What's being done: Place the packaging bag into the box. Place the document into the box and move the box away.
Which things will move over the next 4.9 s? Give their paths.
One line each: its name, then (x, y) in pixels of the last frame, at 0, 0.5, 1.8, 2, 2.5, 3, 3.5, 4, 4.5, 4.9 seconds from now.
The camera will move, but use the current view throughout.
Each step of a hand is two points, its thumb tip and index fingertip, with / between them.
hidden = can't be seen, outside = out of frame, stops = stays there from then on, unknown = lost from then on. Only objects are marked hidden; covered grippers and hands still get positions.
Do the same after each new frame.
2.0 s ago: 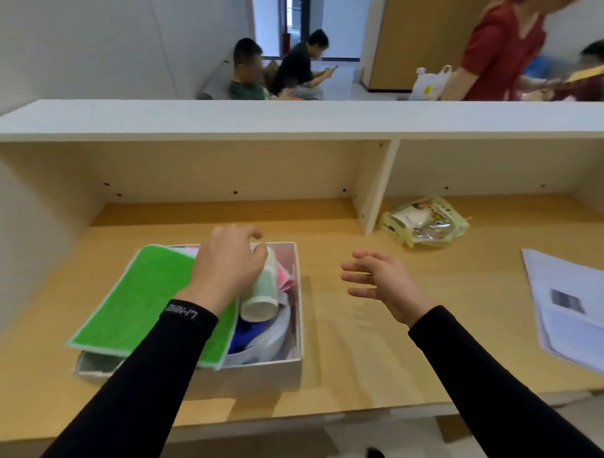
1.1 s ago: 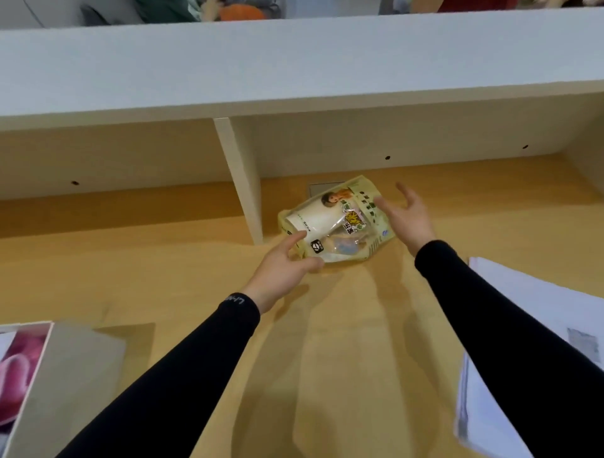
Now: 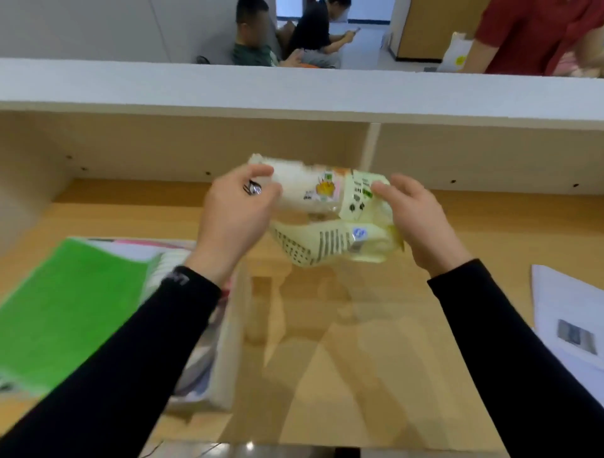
yellow-green plastic packaging bag: (327, 212) (65, 266) (126, 288) (126, 288) (126, 288) (126, 288) (126, 288) (126, 288) hidden hidden
stack of printed documents: (571, 335) (571, 335) (571, 335) (571, 335) (568, 356) (575, 363) (443, 221) (36, 182) (103, 293) (85, 315)
left hand: (275, 179)/(274, 165) outside (406, 327)/(406, 307) (515, 359)/(505, 341) (578, 387)/(533, 355) (550, 378)/(554, 387) (438, 205)/(450, 201) outside outside outside
right hand: (376, 182)/(380, 180) (51, 241)/(94, 204) (444, 289)/(438, 286) (571, 325)/(561, 322) outside outside outside/(598, 266) (104, 275)/(74, 257) (101, 364)/(121, 354) (101, 297)/(141, 254)

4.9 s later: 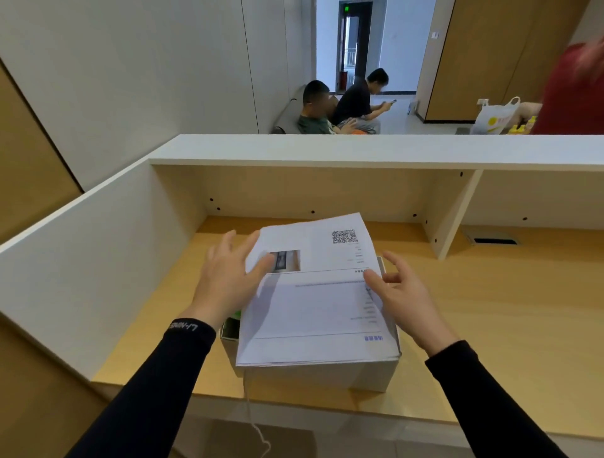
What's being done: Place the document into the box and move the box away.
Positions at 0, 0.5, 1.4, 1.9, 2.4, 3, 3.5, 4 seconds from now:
stack of printed documents: (314, 290) (310, 293) (320, 309) (300, 373) outside outside outside outside
white cardboard box: (311, 364) (311, 364) (289, 347) outside outside outside outside outside
left hand: (269, 251)/(255, 227) (214, 281)/(214, 286) (229, 302)/(224, 309) (180, 359)/(169, 379) outside outside outside outside
right hand: (364, 266)/(373, 245) (394, 286)/(391, 286) (369, 338)/(370, 351) (373, 430)/(380, 456) outside outside outside outside

